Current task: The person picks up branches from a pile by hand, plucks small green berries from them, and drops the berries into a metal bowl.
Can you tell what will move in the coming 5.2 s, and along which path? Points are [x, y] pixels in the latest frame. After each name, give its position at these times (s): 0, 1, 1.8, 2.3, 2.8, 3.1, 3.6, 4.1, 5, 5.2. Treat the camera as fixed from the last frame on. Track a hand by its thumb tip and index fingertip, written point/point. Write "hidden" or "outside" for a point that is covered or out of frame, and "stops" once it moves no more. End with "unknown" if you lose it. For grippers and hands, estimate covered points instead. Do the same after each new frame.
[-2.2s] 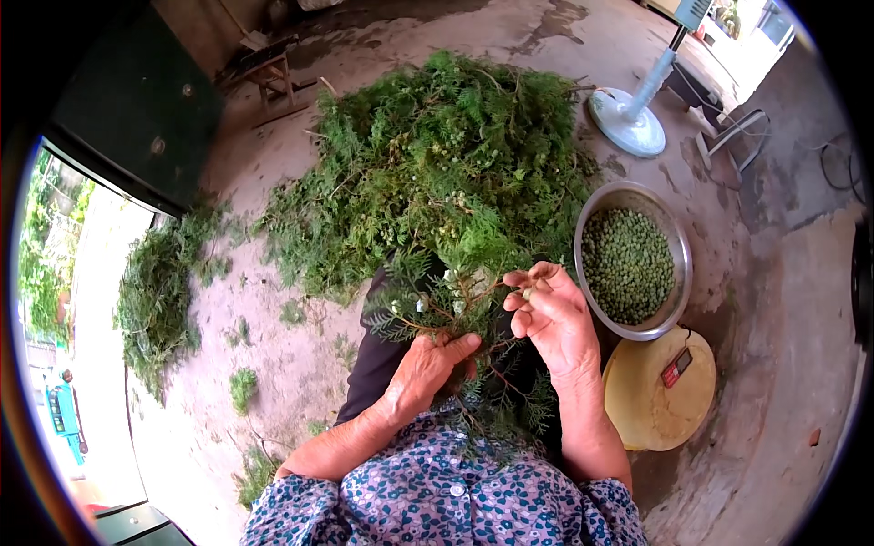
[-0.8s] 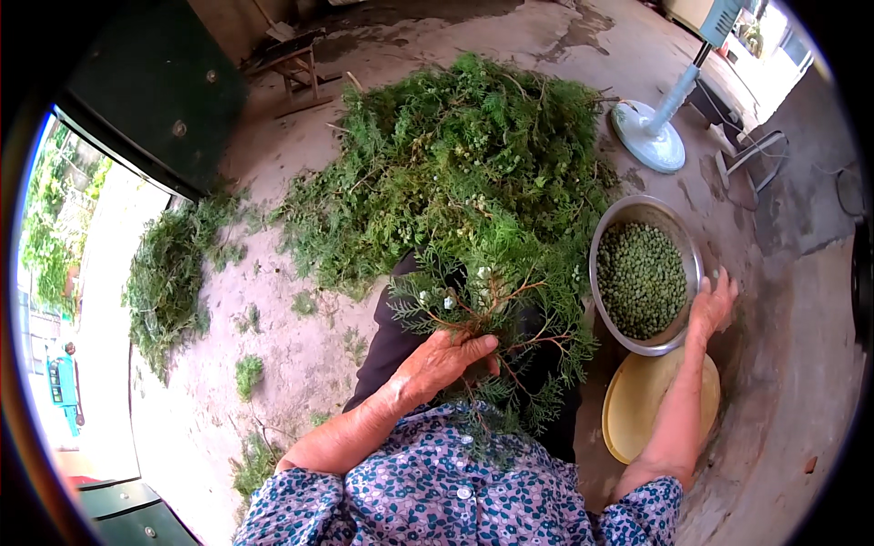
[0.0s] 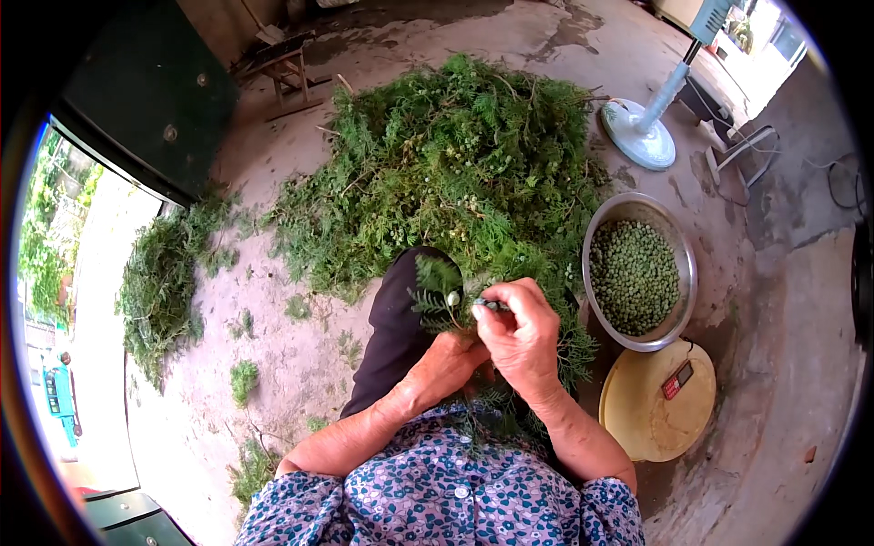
large cypress branch with berries: [485, 317] [497, 300] [472, 240] [488, 248] [479, 263] [474, 268] [469, 281] [480, 279] [498, 293] [496, 297]
left hand: [485, 350]/[493, 344] [488, 346]/[493, 341] [470, 327]/[461, 259] [466, 293]/[447, 263] [490, 306]/[483, 290] [490, 329]/[478, 292] [482, 333]/[475, 305] [490, 328]/[484, 320] [492, 337]/[490, 326] [490, 333]/[485, 320]
right hand: [487, 307]/[491, 297] [487, 327]/[494, 311] [468, 309]/[473, 278] [504, 287]/[496, 270] [495, 304]/[492, 293] [493, 305]/[489, 298] [505, 310]/[510, 275] [500, 321]/[501, 286] [555, 304]/[557, 287] [616, 296]/[627, 273]

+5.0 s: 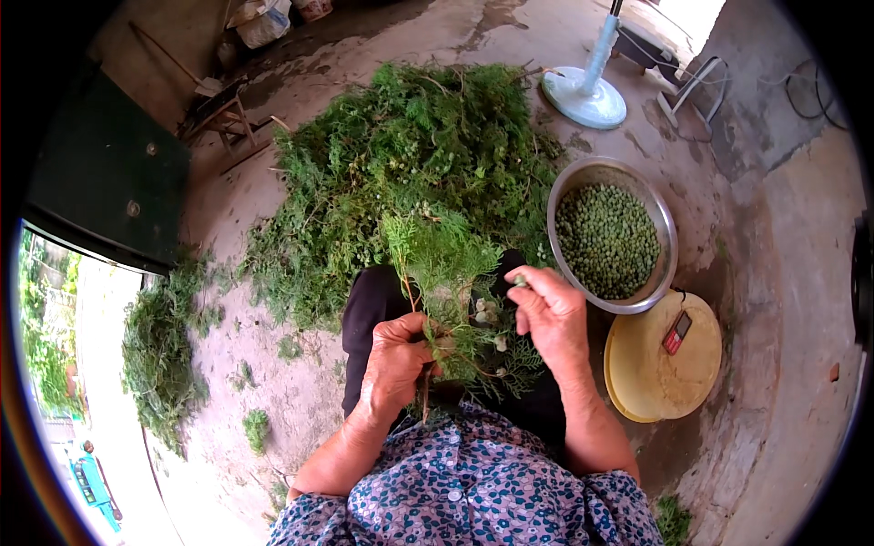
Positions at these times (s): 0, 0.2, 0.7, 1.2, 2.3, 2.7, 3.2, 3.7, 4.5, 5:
large cypress branch with berries: [451, 298] [449, 302] [442, 296] [448, 299] [450, 310] [446, 310] [442, 310] [448, 313] [436, 303] [434, 304]
left hand: [455, 342]/[450, 332] [452, 339]/[443, 327] [440, 336]/[429, 310] [448, 341]/[440, 313] [451, 351]/[450, 347] [447, 352]/[445, 349] [442, 345]/[438, 343] [449, 356]/[446, 353] [429, 345]/[430, 336] [434, 342]/[424, 351]
right hand: [511, 294]/[509, 277] [572, 272]/[577, 245] [671, 232]/[679, 216] [566, 264]/[563, 251] [476, 320]/[468, 307] [499, 280]/[493, 277] [474, 325]/[470, 306] [466, 327]/[462, 311] [483, 322]/[474, 320] [526, 282]/[523, 279]

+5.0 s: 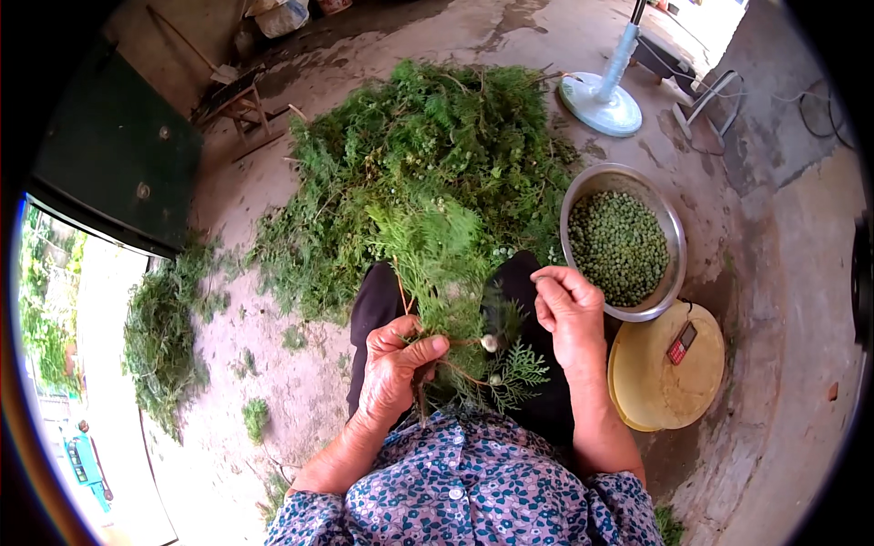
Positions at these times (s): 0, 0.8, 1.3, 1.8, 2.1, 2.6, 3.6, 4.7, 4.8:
large cypress branch with berries: [448, 300] [454, 291] [419, 273] [427, 272] [425, 274] [398, 263] [249, 329] hidden hidden
left hand: [446, 338]/[435, 346] [459, 331]/[451, 331] [411, 304]/[404, 297] [430, 311]/[423, 310] [452, 317]/[442, 315] [378, 279]/[387, 256] [219, 330]/[205, 312] [264, 238]/[272, 228] [298, 218]/[306, 211]
right hand: [540, 283]/[537, 279] [519, 299]/[514, 296] [549, 306]/[533, 307] [505, 318]/[501, 317] [559, 292]/[554, 290] [685, 233]/[669, 232] [538, 211]/[532, 213] [591, 225]/[582, 218] [592, 223]/[584, 218]

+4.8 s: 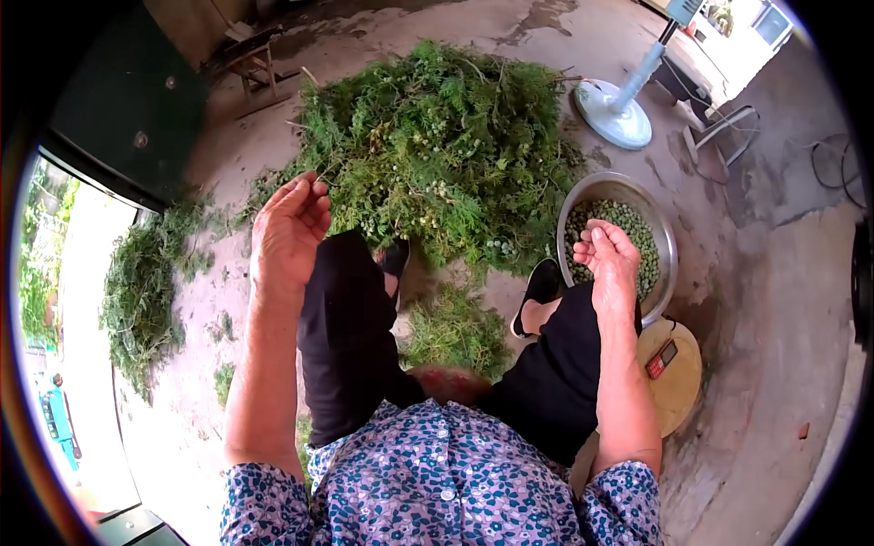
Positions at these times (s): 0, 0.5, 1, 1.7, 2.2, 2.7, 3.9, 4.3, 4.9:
small cypress sprig with berries: hidden [501, 246] [501, 246] [504, 180] [484, 140] [499, 151] [514, 160] [513, 159] [518, 170]
left hand: [302, 181]/[312, 175] [441, 142]/[447, 143] [437, 131]/[442, 135] [473, 156]/[467, 149] [480, 134]/[481, 136] [501, 142]/[501, 145] [509, 151]/[507, 146] [509, 148]/[509, 144] [513, 157]/[510, 155]
right hand: [598, 230]/[590, 224] [550, 260]/[547, 260] [527, 257]/[526, 258] [482, 205]/[488, 200] [525, 150]/[522, 140] [516, 155]/[518, 132] [531, 161]/[529, 151] [533, 153]/[537, 151] [552, 145]/[548, 142]

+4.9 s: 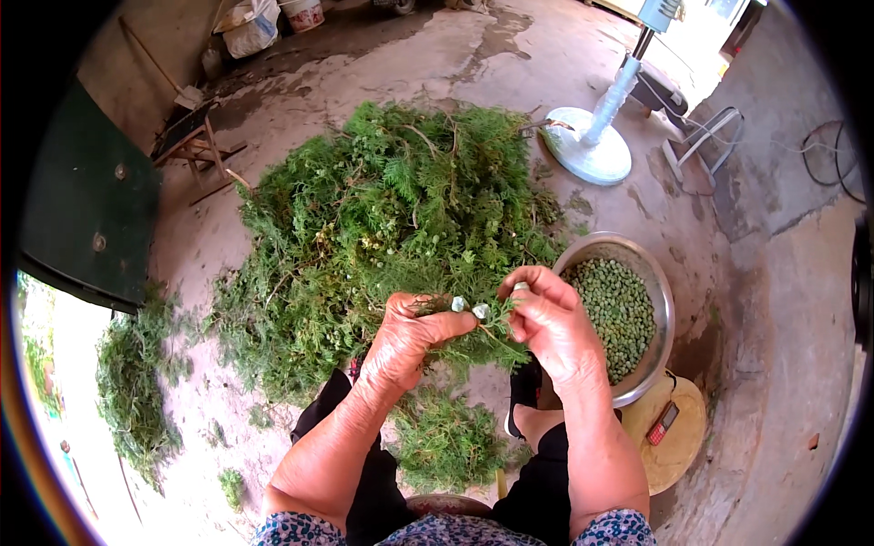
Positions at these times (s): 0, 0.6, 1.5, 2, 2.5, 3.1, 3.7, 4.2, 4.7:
small cypress sprig with berries: [478, 325] [476, 328] [474, 319] [404, 295] [383, 298] [381, 300] [378, 303] [371, 302] [382, 301]
cypress sprig with pale berry cluster: hidden hidden hidden [476, 341] [476, 341] [468, 363] [470, 365] [479, 330] [461, 257]
left hand: [470, 318]/[465, 313] [475, 321]/[471, 315] [470, 300]/[470, 300] [399, 264]/[398, 260] [356, 271]/[366, 272] unknown
right hand: [520, 292]/[515, 281] [533, 287]/[529, 278] [573, 286]/[570, 274] [628, 303]/[626, 290] [495, 346]/[492, 340] [489, 375]/[486, 357] [489, 367]/[485, 360] [510, 332]/[510, 330] [506, 280]/[504, 283]

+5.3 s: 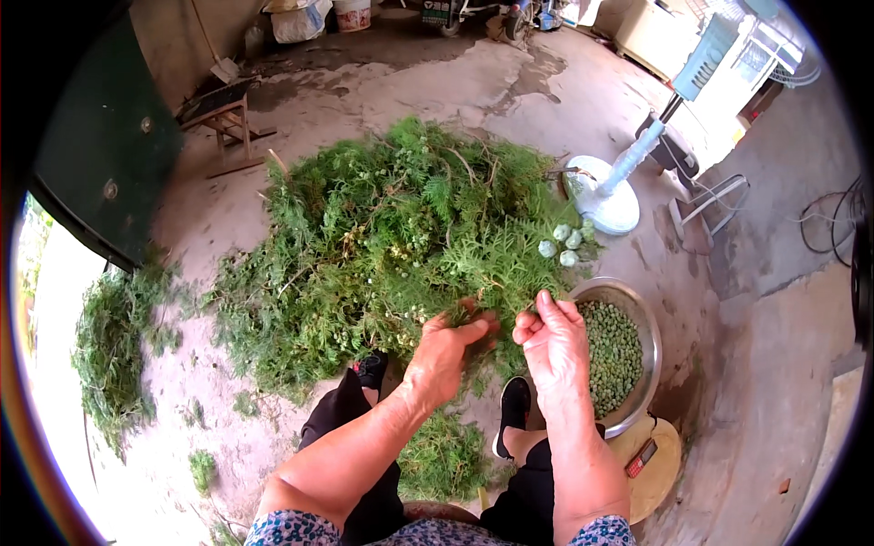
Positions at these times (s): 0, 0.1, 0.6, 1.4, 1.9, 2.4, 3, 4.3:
small cypress sprig with berries: [457, 311] [453, 304] [441, 296] [472, 315] [471, 314] [451, 300] [456, 305] [451, 298]
cypress sprig with pale berry cluster: [533, 262] [516, 263] [485, 270] [513, 301] [508, 301] [506, 301] [518, 285] [514, 296]
left hand: [481, 318]/[477, 300] [492, 309]/[481, 285] [473, 293]/[463, 283] [484, 325]/[490, 293] [481, 320]/[490, 295] [465, 336]/[470, 293] [507, 327]/[491, 309] [487, 302]/[485, 300]
right hand: [545, 294]/[548, 302] [535, 300]/[536, 309] [505, 316]/[498, 310] [504, 318]/[505, 285] [544, 291]/[541, 275] [512, 308]/[519, 289] [523, 302]/[528, 295] [566, 298]/[553, 285]

